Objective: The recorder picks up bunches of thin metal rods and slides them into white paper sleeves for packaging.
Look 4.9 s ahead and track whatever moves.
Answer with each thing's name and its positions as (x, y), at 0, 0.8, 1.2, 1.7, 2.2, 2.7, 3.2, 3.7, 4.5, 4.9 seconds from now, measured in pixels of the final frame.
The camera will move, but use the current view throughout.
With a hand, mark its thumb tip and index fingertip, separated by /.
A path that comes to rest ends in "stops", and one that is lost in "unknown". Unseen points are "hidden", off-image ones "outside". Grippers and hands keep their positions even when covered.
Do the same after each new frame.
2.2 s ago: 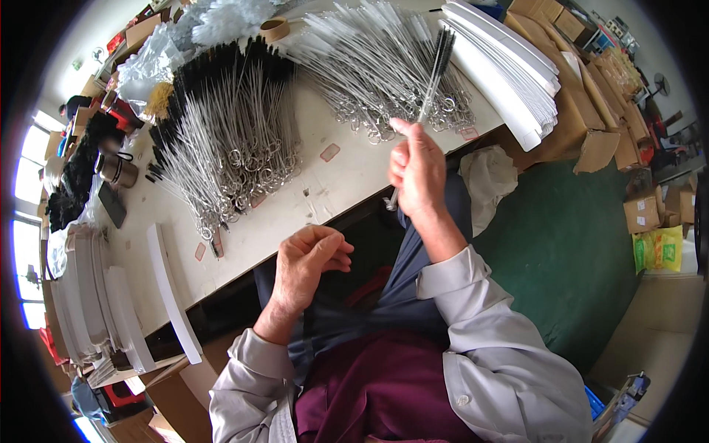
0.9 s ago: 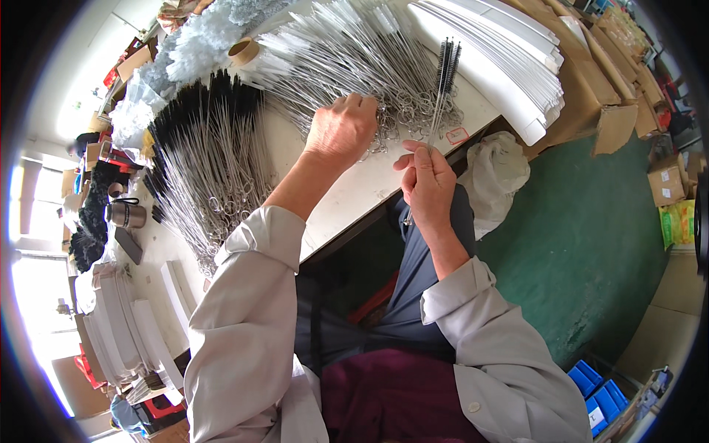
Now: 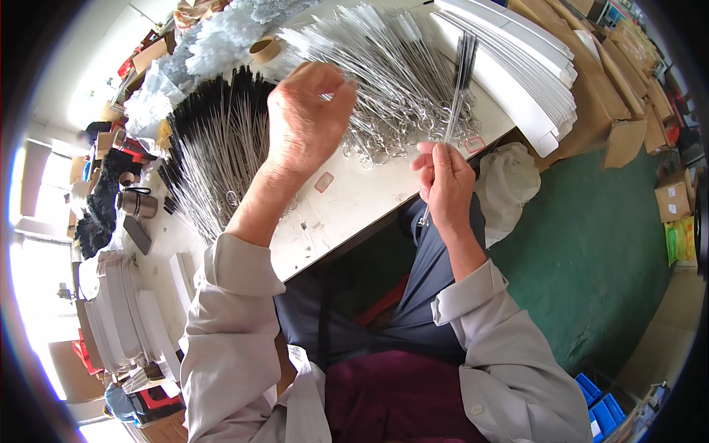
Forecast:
bunch of black-bristled wire brushes: (450, 127) (402, 71) (280, 150) (294, 235) (304, 262) (306, 276) (303, 297) (303, 344) (303, 331) (283, 322)
bunch of white-bristled wire brushes: (346, 82) (215, 94) (245, 202) (274, 252) (299, 262) (305, 278) (301, 300) (302, 347) (304, 333) (284, 324)
long white paper sleeve: (182, 282) (182, 282) (182, 282) (182, 282) (182, 282) (194, 306) (197, 313) (202, 306) (209, 310) (225, 309)
left hand: (346, 85)/(339, 86) (97, 95)/(119, 77) (125, 157)/(146, 160) (201, 212)/(207, 216) (231, 252)/(230, 249) (209, 303)/(189, 306) (184, 308)/(197, 301) (187, 298)/(190, 283) (192, 300)/(203, 288) (205, 300)/(218, 286)
right hand: (434, 144)/(415, 148) (394, 71)/(381, 80) (296, 169)/(285, 184) (310, 254)/(303, 266) (310, 269)/(309, 282) (312, 289)/(316, 293) (307, 306)/(320, 313) (310, 348)/(330, 360) (312, 337)/(332, 347) (286, 329)/(301, 335)

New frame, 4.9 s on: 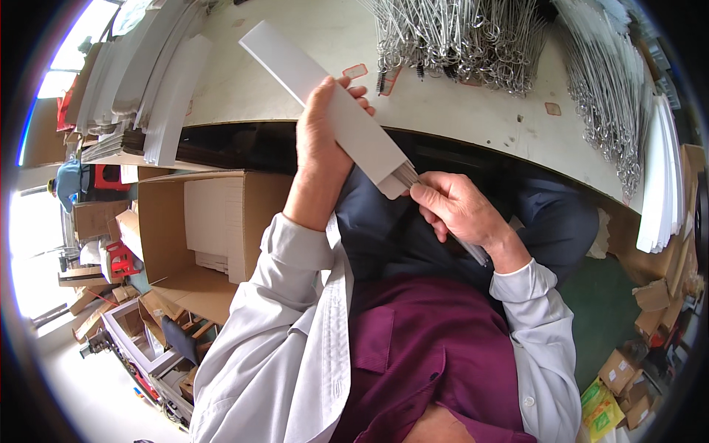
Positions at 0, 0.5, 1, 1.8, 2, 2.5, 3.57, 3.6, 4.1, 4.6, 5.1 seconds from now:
bunch of black-bristled wire brushes: (408, 177) hidden hidden hidden hidden hidden hidden hidden (459, 209) (466, 200) (468, 203)
bunch of white-bristled wire brushes: (407, 181) hidden hidden (460, 199) (458, 202) (452, 194) hidden hidden hidden (455, 204) (456, 206)
long white paper sleeve: (332, 109) (378, 111) (388, 166) (398, 210) (400, 213) (410, 218) stops
left hand: (327, 79)/(348, 80) (357, 91)/(379, 93) (407, 212)/(433, 161) (411, 219)/(421, 180) (413, 224)/(421, 184) (420, 229)/(417, 188) (418, 232)/(441, 188) stops
right hand: (413, 188)/(409, 205) (434, 161)/(433, 168) (439, 189)/(447, 192) (481, 190)/(473, 183) (473, 195)/(467, 187) (463, 204)/(465, 186) (453, 209)/(460, 207) (453, 209)/(462, 207) (468, 208)/(473, 198) (483, 196)/(477, 188) (478, 208)/(473, 199)

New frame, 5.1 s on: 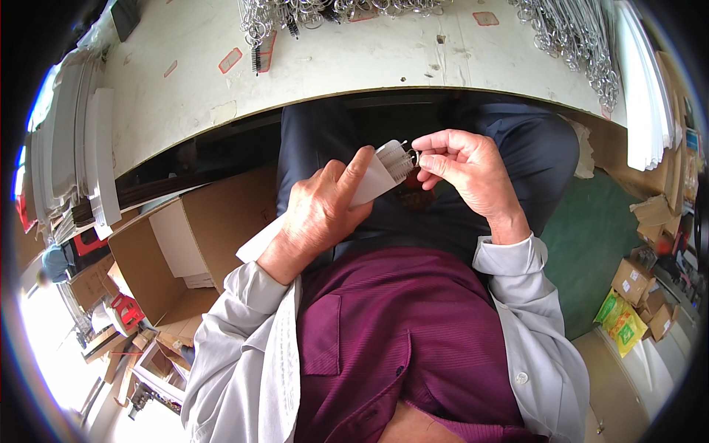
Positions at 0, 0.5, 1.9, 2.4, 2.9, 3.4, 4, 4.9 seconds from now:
long white paper sleeve: (328, 202) (330, 201) (358, 197) (360, 196) (363, 190) (363, 192) (360, 192) (114, 155)
left hand: (361, 200)/(369, 147) (365, 201)/(372, 148) (380, 205)/(382, 149) (384, 199)/(372, 152) (384, 194)/(377, 157) (384, 198)/(375, 159) (383, 196)/(368, 157) (133, 143)/(127, 144)
right hand: (421, 157)/(413, 148) (402, 162)/(410, 148) (402, 173)/(398, 151) (389, 173)/(385, 170) (393, 163)/(394, 169) (395, 165)/(398, 174) (375, 187)/(377, 150) (407, 53)/(407, 47)

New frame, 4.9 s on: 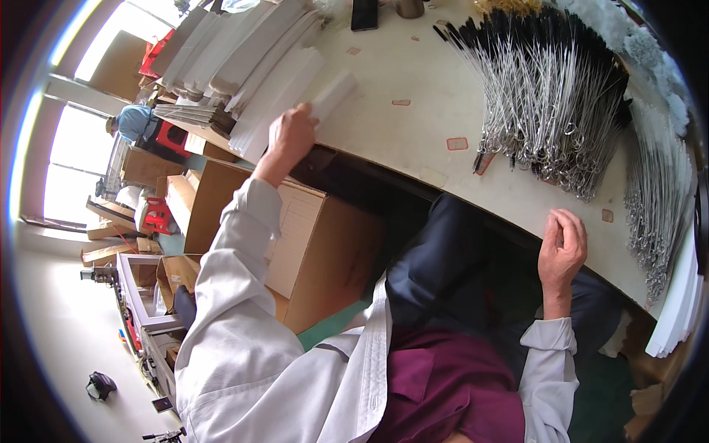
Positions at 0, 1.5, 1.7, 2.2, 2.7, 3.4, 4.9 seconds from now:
long white paper sleeve: (310, 116) (291, 100) stops
long white paper sleeve: hidden (686, 281) (685, 284) (673, 247) (514, 231) (505, 220) (510, 239)
left hand: (316, 119)/(309, 113) (412, 126)/(410, 120) (410, 127)/(409, 121) (434, 146)/(437, 134) (528, 266)/(568, 231) (522, 246)/(551, 215) (514, 264)/(542, 229)
right hand: (555, 217)/(556, 212) (654, 326)/(672, 320) (656, 330)/(673, 324) (652, 308)/(677, 297) (551, 282)/(565, 246) (555, 265)/(569, 252) (546, 279)/(567, 247)

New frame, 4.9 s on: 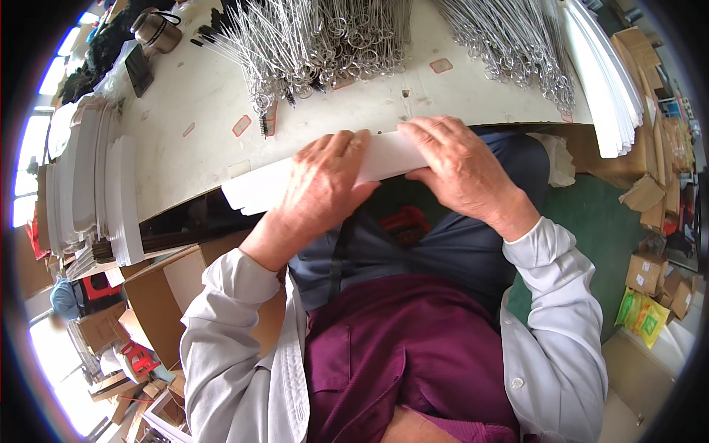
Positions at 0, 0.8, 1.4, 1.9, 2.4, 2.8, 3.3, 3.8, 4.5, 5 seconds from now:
long white paper sleeve: (338, 166) (335, 124) (350, 130) (347, 135) (326, 203) (338, 209) (349, 219) (360, 221) (363, 226) (362, 230)
left hand: (368, 182)/(364, 132) (339, 149)/(328, 104) (353, 155)/(339, 114) (268, 181)/(270, 141) (344, 212)/(337, 159) (360, 217)/(344, 176) (370, 225)/(357, 181) (382, 225)/(373, 190) (386, 225)/(365, 189) (383, 232)/(366, 205)
right hand: (413, 171)/(407, 127) (402, 126)/(390, 88) (378, 159)/(371, 108) (423, 136)/(429, 86) (399, 164)/(377, 140) (400, 182)/(404, 156) (387, 198)/(381, 199) (379, 217)/(380, 213) (380, 211)/(379, 207) (380, 207)/(381, 209)

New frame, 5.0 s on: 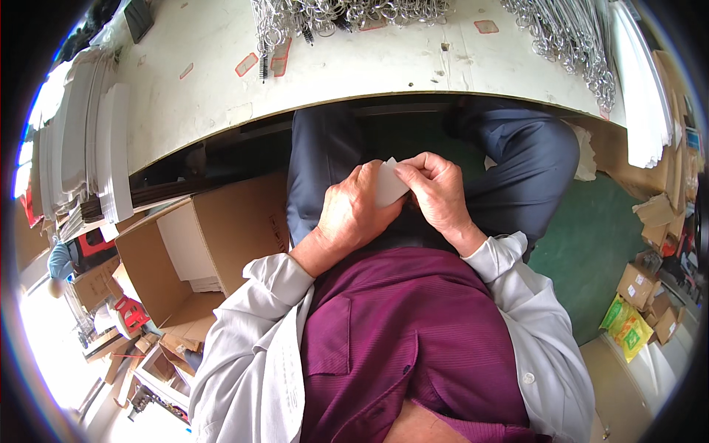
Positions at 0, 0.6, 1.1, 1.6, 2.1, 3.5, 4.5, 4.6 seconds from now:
long white paper sleeve: (377, 190) (372, 188) (376, 185) (297, 211) (223, 212) (122, 89) stops
left hand: (397, 195)/(382, 163) (394, 192)/(378, 163) (390, 190)/(377, 157) (374, 207)/(355, 159) (316, 195)/(294, 154) (282, 11)/(283, 9) unknown
right hand: (397, 167)/(398, 169) (392, 177)/(393, 167) (381, 190)/(385, 148) (397, 150)/(394, 117) (372, 113)/(366, 82) (435, 57)/(434, 51) (310, 23)/outside (293, 27)/outside

